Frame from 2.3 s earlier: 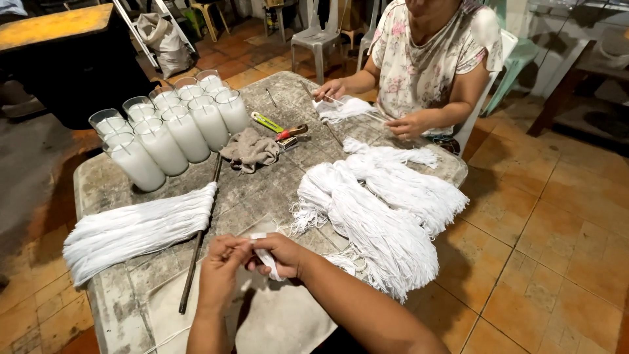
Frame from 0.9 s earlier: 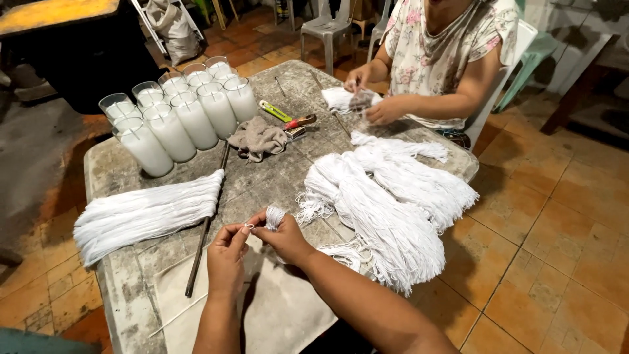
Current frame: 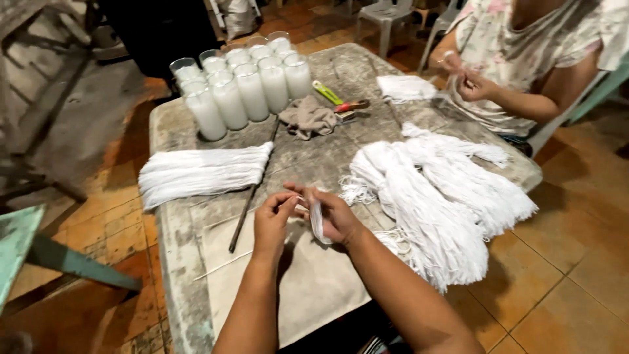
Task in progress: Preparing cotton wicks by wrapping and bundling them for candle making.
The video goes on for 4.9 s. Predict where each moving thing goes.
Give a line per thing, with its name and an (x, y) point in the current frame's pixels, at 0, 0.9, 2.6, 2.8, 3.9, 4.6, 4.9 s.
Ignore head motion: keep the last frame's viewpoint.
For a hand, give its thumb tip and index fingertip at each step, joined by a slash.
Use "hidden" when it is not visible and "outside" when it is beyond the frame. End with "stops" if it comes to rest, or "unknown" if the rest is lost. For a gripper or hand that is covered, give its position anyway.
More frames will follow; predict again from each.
small looped bundle of white wicks: (317, 218) (383, 161) (342, 201) (339, 201) (316, 242) (324, 239) (366, 257)
single white wick strand: hidden (329, 202) hidden (108, 325) (296, 207) (234, 310) (305, 257)
left hand: (298, 197)/(296, 193) (317, 216)/(319, 211) unknown
right hand: (308, 189)/(292, 189) (367, 160)/(353, 148) (324, 223)/(335, 187) (324, 221)/(330, 193) (300, 238)/(294, 229) (313, 257)/(310, 258) (361, 213)/(371, 224)

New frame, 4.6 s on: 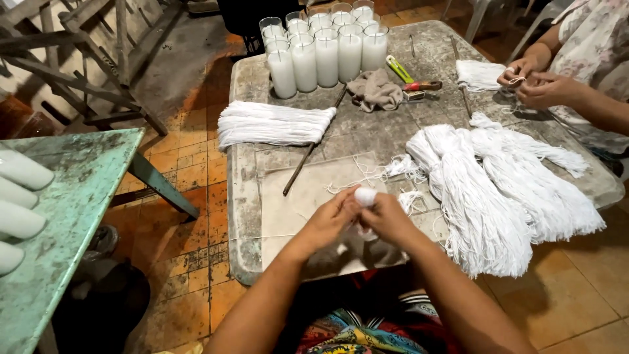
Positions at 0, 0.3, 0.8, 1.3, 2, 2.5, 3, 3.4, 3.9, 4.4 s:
small looped bundle of white wicks: (368, 199) (403, 225) (402, 225) (402, 227) (403, 225) (410, 222) (375, 225) (387, 219) (382, 223) (387, 221)
single white wick strand: (280, 236) (346, 212) (341, 230) (339, 211) (325, 238) (324, 217) (282, 246) (276, 245) (276, 244) (275, 256)
left hand: (362, 208)/(366, 192) (303, 214)/(300, 218) (300, 222)/(300, 221) (287, 219)/(283, 217) (263, 251)/(264, 249) (251, 238)/(248, 240) (350, 227)/(356, 213) (349, 231)/(347, 228) (341, 223)/(340, 218) (352, 229)/(349, 226)
right hand: (354, 212)/(351, 213) (407, 184)/(415, 197) (425, 190)/(423, 188) (432, 188)/(428, 190) (430, 188)/(430, 193) (446, 185)/(454, 182) (347, 228)/(347, 227) (348, 234)/(349, 228) (350, 227)/(351, 226) (356, 226)/(356, 221)

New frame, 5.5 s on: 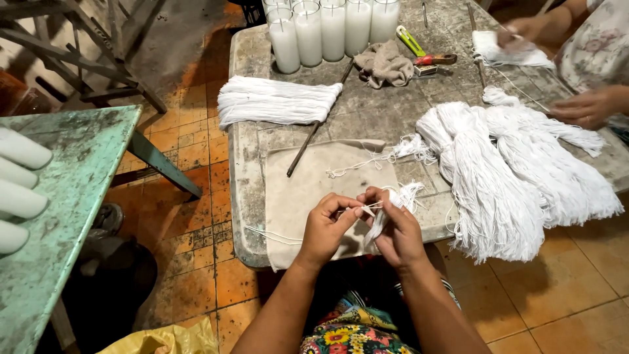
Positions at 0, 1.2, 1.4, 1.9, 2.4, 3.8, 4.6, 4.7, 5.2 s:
small looped bundle of white wicks: (387, 210) (420, 155) (385, 162) (395, 161) (425, 178) (413, 211) (415, 204) stops
single white wick strand: hidden (356, 166) (349, 169) (216, 146) (358, 163) (341, 198) (346, 192) (343, 194) (352, 202)
left hand: (361, 209)/(360, 206) (332, 168)/(326, 169) (328, 165)/(325, 164) (48, 150)/(59, 145) (249, 151)/(262, 150) (264, 209)/(265, 206) (284, 199)/(281, 199) (277, 205)/(273, 205) (294, 235)/(289, 234)
right hand: (382, 200)/(374, 203) (402, 159)/(399, 145) (369, 176)/(377, 153) (369, 175)/(394, 151) (428, 134)/(415, 132) (434, 158)/(430, 153) (448, 156)/(443, 155) stops

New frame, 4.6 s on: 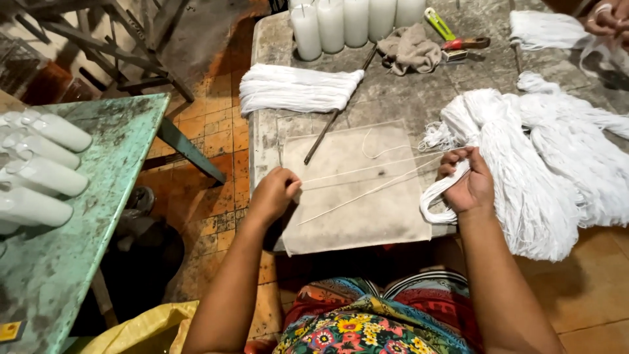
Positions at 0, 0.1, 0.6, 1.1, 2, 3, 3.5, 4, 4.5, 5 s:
small looped bundle of white wicks: (436, 197) (436, 198) (437, 197) (459, 192) (432, 203) (432, 203) (430, 196) (440, 205) (484, 140) (441, 142)
single white wick strand: (364, 182) (361, 184) (369, 192) (358, 176) (303, 189) (309, 194) (309, 192) (315, 192) hidden hidden
left hand: (301, 188)/(298, 187) (295, 192)/(291, 192) (310, 223)/(305, 221) (275, 200)/(272, 195) (369, 195)/(368, 195) (380, 198)/(379, 197) (378, 196)/(377, 194) (393, 188)/(393, 185) (381, 155)/(378, 153) (256, 124)/(253, 122)
right hand: (475, 147)/(470, 146) (474, 148)/(469, 147) (473, 148)/(466, 146) (494, 141)/(504, 142) (382, 192)/(379, 196) (387, 193)/(388, 195) (401, 188)/(397, 194) (431, 185)/(439, 182) (463, 140)/(457, 127) (432, 154)/(435, 127)

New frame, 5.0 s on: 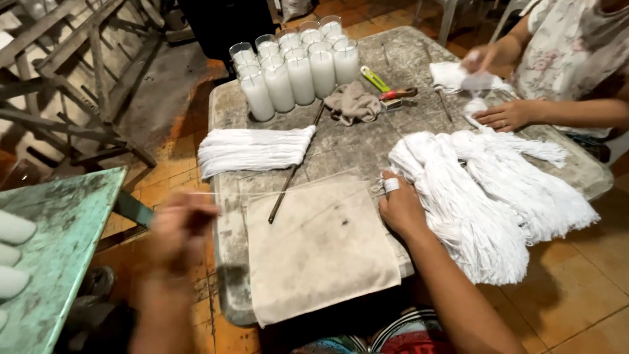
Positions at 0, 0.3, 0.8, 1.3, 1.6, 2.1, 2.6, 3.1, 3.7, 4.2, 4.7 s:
small looped bundle of white wicks: (391, 185) (389, 186) (360, 220) (390, 231) (392, 231) (393, 229) (393, 229) (394, 227) (376, 246) (387, 246) (383, 243)
single white wick strand: (285, 191) (117, 196) (227, 200) (332, 204) (327, 228) (325, 238) (329, 243) (329, 236) (263, 258) (265, 260) (271, 269)
left hand: (207, 201)/(203, 199) outside (330, 224)/(329, 222) (279, 225)/(280, 222) (258, 237)/(261, 233) (282, 234)/(280, 233) (264, 269)/(263, 267) (265, 272)/(262, 273) (328, 245)/(331, 238) (352, 259)/(351, 251) (344, 245)/(343, 240)
right hand: (386, 197)/(384, 172) (386, 199)/(383, 173) (345, 226)/(341, 195) (395, 183)/(392, 186) (404, 179)/(399, 178) (415, 177)/(411, 179) (415, 177)/(410, 179) (417, 177)/(413, 176) (336, 255)/(339, 249) (360, 248)/(356, 253) (353, 250)/(353, 249)

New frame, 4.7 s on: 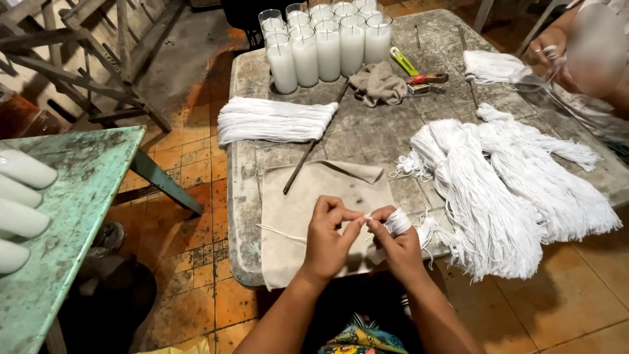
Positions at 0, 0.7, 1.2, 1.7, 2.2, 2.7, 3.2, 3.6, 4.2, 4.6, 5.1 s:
small looped bundle of white wicks: (401, 223) (395, 230) (437, 234) (409, 200) (369, 214) (366, 213) (366, 212) (379, 185) (396, 220) (398, 221) (401, 223)
beige square cloth: (328, 218) (328, 218) (328, 218) (328, 218) (328, 218) (335, 222) (336, 221) (335, 223) (328, 216) (331, 214) (341, 209)
left hand: (363, 220)/(362, 215) (367, 224)/(366, 220) (364, 225)/(363, 226) (338, 218)/(333, 215) (206, 207)/(197, 180) (310, 173)/(310, 169) (294, 164)/(296, 162) (180, 201)/(176, 195) (205, 181)/(185, 171) (297, 157)/(295, 152) (315, 168)/(312, 167)
right hand: (370, 227)/(370, 226) (382, 216)/(380, 226) (450, 225)/(444, 217) (382, 208)/(389, 191) (354, 226)/(350, 205) (349, 226)/(350, 201) (350, 225)/(352, 201) (360, 200)/(360, 182) (359, 175)/(356, 152) (369, 160)/(366, 147) (371, 160)/(370, 148)

